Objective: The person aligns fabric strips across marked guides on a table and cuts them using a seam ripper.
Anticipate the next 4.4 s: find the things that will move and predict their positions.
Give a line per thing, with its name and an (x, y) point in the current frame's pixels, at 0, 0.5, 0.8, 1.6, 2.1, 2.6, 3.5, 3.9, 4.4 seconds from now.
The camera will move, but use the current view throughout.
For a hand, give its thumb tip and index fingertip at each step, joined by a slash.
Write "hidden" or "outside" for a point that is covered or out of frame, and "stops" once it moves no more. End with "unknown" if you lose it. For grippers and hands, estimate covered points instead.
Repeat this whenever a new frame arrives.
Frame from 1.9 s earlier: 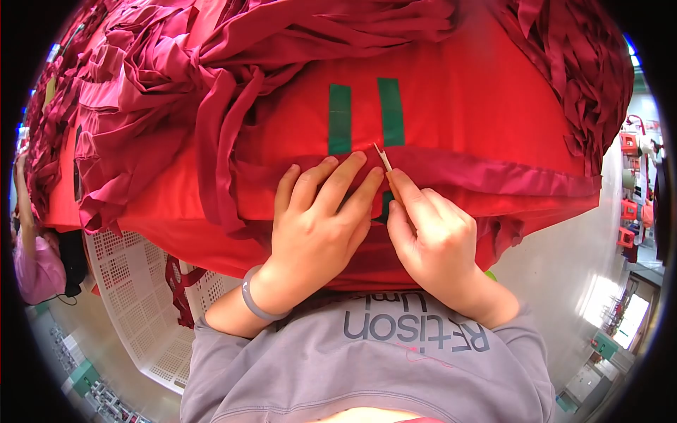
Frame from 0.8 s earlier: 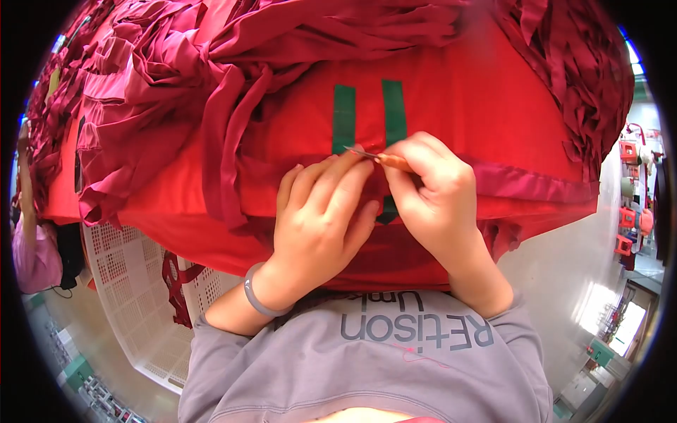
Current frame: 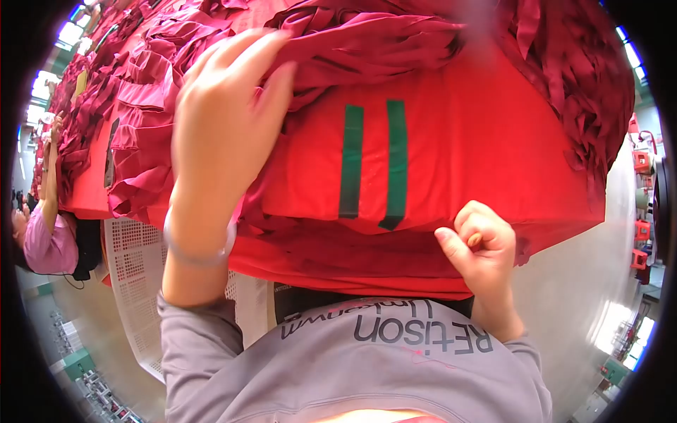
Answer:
wooden-handled seam ripper: (475, 239) (469, 207) (411, 116) hidden hidden hidden (408, 205) (397, 209) (398, 223)
maroon fabric strip: hidden (359, 64) (370, 87) (462, 207) (437, 199) (461, 206) (438, 202) (427, 201) (427, 200)
left hand: (286, 67)/(281, 36) (305, 125)/(286, 115) (296, 191)/(266, 184) (268, 251)/(268, 230) (283, 184)/(270, 188) (335, 230)/(345, 204) (369, 220)/(361, 185) (379, 231)/(376, 201) (378, 230)/(377, 200)
right hand: (436, 234)/(468, 248) (437, 195)/(407, 199) (407, 60)/(373, 64) (609, 178)/(599, 153) (610, 201)/(607, 197) (609, 197)/(604, 205) (414, 236)/(415, 203) (407, 235)/(406, 206) (400, 241)/(396, 213)

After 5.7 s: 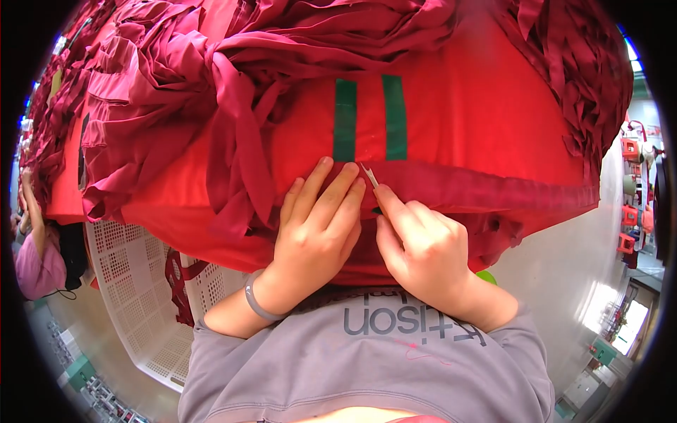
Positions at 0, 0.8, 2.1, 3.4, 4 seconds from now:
wooden-handled seam ripper: (379, 192) (395, 202) (406, 183) (425, 251) (486, 242)
maroon fabric strip: (423, 182) (422, 181) (381, 179) (406, 213) hidden
left hand: (348, 213)/(359, 182) (351, 220)/(369, 187) (351, 177)/(349, 141) (369, 223)/(366, 217) (337, 197)/(347, 172)
right hand: (385, 223)/(382, 188) (407, 230)/(400, 199) (394, 180)/(396, 174) (404, 251)/(405, 250) (449, 236)/(475, 253)

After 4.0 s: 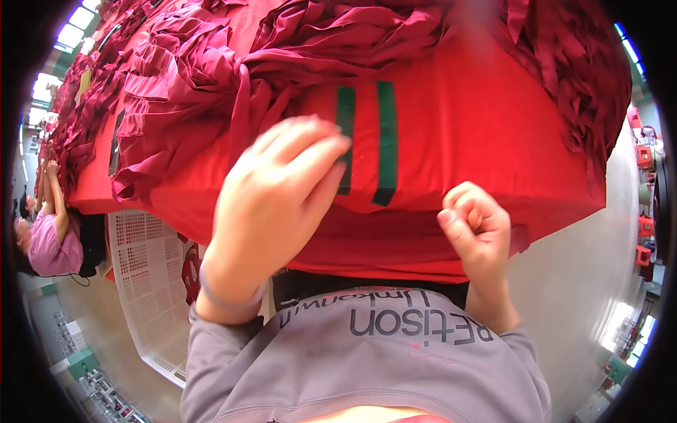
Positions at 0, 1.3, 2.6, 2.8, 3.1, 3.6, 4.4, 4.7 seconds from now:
wooden-handled seam ripper: (473, 219) (508, 253) hidden hidden hidden hidden (515, 156) (394, 184)
maroon fabric strip: hidden (414, 166) (431, 208) (427, 186) (429, 191) (438, 168) (441, 177) (431, 174)
left hand: (333, 168)/(340, 148) (399, 208)/(411, 180) (239, 172)/(219, 181) (239, 157)/(220, 166) (275, 165)/(257, 164) (251, 148)/(237, 148) (329, 201)/(324, 161) (325, 195)/(319, 161)
right hand: (437, 214)/(464, 230) (461, 258)/(445, 220) (623, 214)/(619, 209) (615, 197)/(613, 196) (605, 192)/(608, 191) (616, 187)/(616, 188) (513, 181)/(521, 148) (408, 214)/(403, 182)

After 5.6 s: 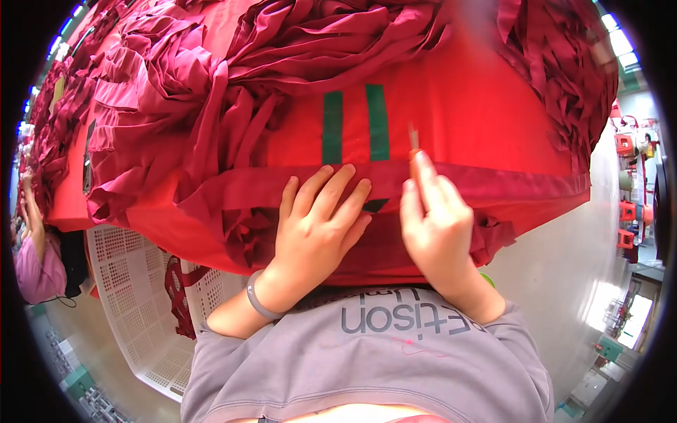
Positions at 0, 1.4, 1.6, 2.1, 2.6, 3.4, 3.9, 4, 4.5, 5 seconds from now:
wooden-handled seam ripper: (416, 166) (393, 168) (386, 159) (372, 225) (452, 245) hidden hidden hidden hidden (600, 194)
maroon fabric strip: (397, 178) (384, 182) (377, 182) (414, 199) hidden hidden hidden hidden hidden hidden
maroon fabric strip: hidden hidden hidden hidden hidden (392, 99) (433, 184) (445, 182) (439, 193) (446, 181)
left hand: (359, 217)/(363, 182) (352, 214)/(361, 185) (347, 213)/(355, 184) (355, 218)/(357, 206) (333, 163)/(327, 141) (238, 187)/(233, 181) (242, 174)/(226, 178) (242, 171)/(225, 177) (241, 164)/(225, 168) (217, 169)/(201, 175)
right hand: (409, 186)/(419, 152) (397, 200)/(399, 165) (392, 185)/(388, 154) (362, 229)/(369, 230) (414, 239)/(452, 251) (526, 56)/(513, 58) (603, 183)/(599, 177) (606, 188)/(604, 185) (581, 183)/(578, 190) (592, 184)/(594, 188)

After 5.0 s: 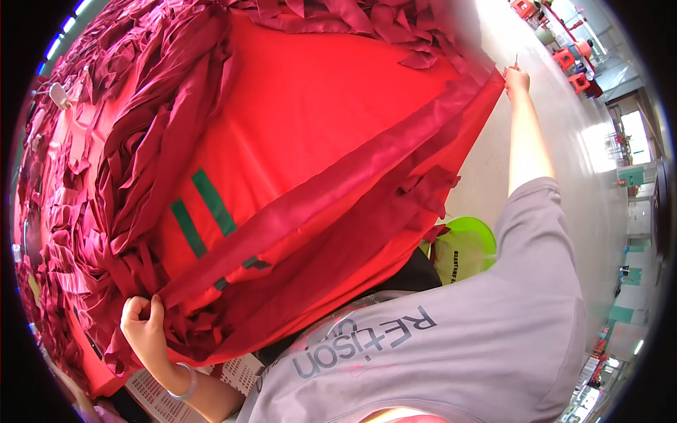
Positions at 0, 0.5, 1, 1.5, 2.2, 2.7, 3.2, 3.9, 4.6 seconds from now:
wooden-handled seam ripper: (516, 68) (278, 198) (243, 251) (238, 260) (241, 255) (232, 226) (236, 274) (321, 249) (203, 236)
maroon fabric strip: (317, 195) (272, 222) (264, 228) (256, 232) (256, 230) (246, 234) (270, 239) hidden hidden
left hand: (156, 302)/(149, 313) (249, 282)/(229, 256) (248, 280)/(227, 254) (241, 280)/(217, 257) (242, 281)/(230, 255) (241, 282)/(222, 258) (240, 281)/(225, 270) (169, 212)/(140, 194) (169, 326)/(159, 320)
right hand: (502, 65)/(506, 66) (304, 213)/(282, 186) (269, 275)/(246, 255) (266, 278)/(238, 262) (271, 271)/(240, 257) (245, 235)/(231, 227) (238, 274)/(232, 275) (293, 269)/(323, 263) (163, 194)/(158, 223)

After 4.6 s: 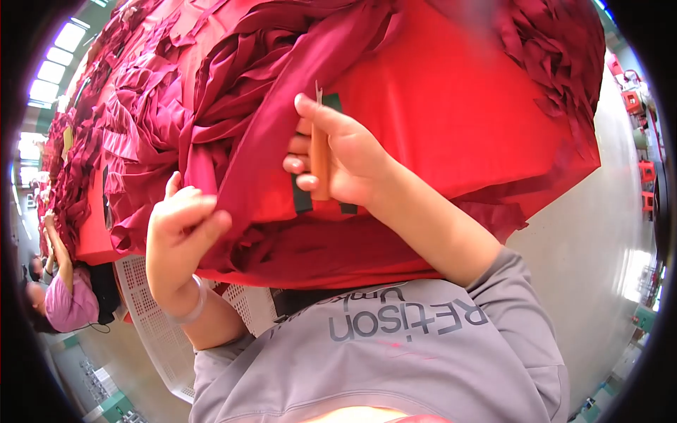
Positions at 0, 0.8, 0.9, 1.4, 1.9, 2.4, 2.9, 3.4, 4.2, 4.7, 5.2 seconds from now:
wooden-handled seam ripper: (319, 153) (592, 167) (600, 164) (552, 87) (353, 176) (350, 183) (348, 177) (336, 190) (347, 163) (372, 155) (328, 156)
maroon fabric strip: (277, 116) (417, 182) (418, 178) (418, 165) (380, 168) (384, 167) (375, 164) (365, 165) (375, 162) (363, 167) (326, 176)
left hand: (228, 226)/(218, 215) (194, 199)/(177, 209) (190, 199)/(173, 207) (297, 218)/(292, 189) (332, 215)/(328, 171) (331, 216)/(330, 177) (328, 213)/(330, 175) (322, 209)/(314, 174) (326, 208)/(321, 176) (327, 209)/(325, 179) (322, 207)/(312, 175)
right hand: (302, 93)/(274, 119) (598, 138)/(595, 137) (596, 137)/(595, 140) (546, 100)/(549, 82) (369, 214)/(363, 182) (359, 198)/(356, 169) (351, 195)/(348, 159) (346, 215)/(335, 179) (355, 188)/(347, 152) (372, 165)/(372, 126) (330, 158)/(336, 157)

